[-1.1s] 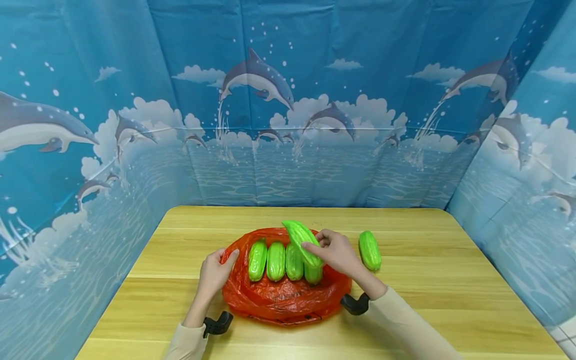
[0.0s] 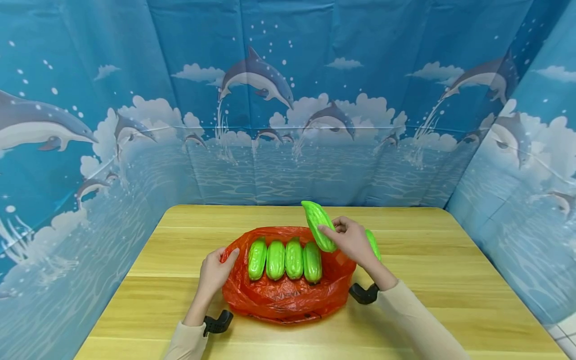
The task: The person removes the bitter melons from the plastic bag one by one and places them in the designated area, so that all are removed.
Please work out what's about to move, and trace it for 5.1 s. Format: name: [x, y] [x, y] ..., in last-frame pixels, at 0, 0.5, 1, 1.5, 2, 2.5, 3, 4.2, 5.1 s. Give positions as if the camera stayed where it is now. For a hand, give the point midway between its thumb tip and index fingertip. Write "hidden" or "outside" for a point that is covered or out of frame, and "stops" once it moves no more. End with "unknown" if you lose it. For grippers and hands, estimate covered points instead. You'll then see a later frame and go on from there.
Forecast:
green bitter melon: [320, 226] [330, 220] [341, 217] [354, 215] [366, 218] [377, 223] [384, 228] [389, 244] [387, 247]
right hand: [333, 227] [342, 222] [353, 219] [366, 219] [377, 221] [389, 224] [398, 228] [401, 245] [400, 249]

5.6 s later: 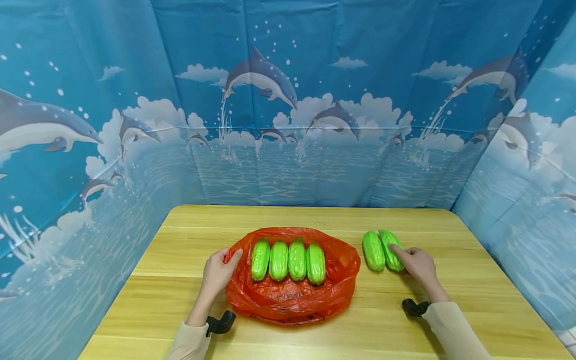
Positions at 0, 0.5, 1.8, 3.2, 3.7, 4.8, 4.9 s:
right hand: [405, 253] [405, 253] [409, 231] [344, 233] [326, 246] [327, 254] [326, 255]

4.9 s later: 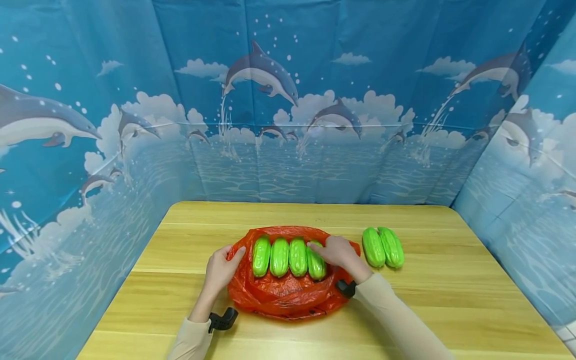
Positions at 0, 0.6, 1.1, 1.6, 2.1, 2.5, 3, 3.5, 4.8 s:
green bitter melon: [316, 260] [316, 260] [317, 260] [318, 259] [317, 258] [317, 256] [316, 257] [313, 258] [313, 248]

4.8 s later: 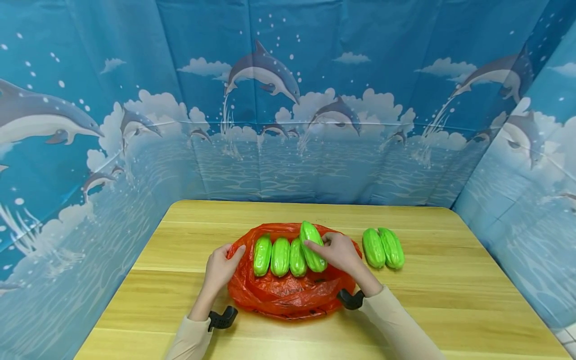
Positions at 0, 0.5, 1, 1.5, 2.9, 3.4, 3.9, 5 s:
green bitter melon: [313, 247] [318, 238] [324, 233] [334, 225] [366, 216] [378, 218] [391, 222] hidden
right hand: [325, 248] [328, 240] [333, 231] [342, 222] [377, 211] [386, 215] [400, 218] unknown

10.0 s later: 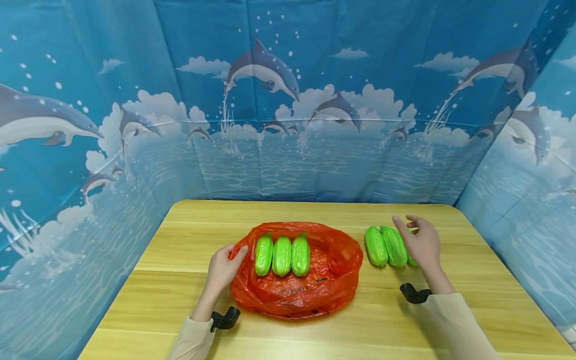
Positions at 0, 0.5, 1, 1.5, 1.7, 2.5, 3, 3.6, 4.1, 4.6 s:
right hand: [411, 217] [394, 208] [376, 205] [352, 208] [340, 210] [318, 230] [316, 248] [311, 253] [308, 248] [308, 246]

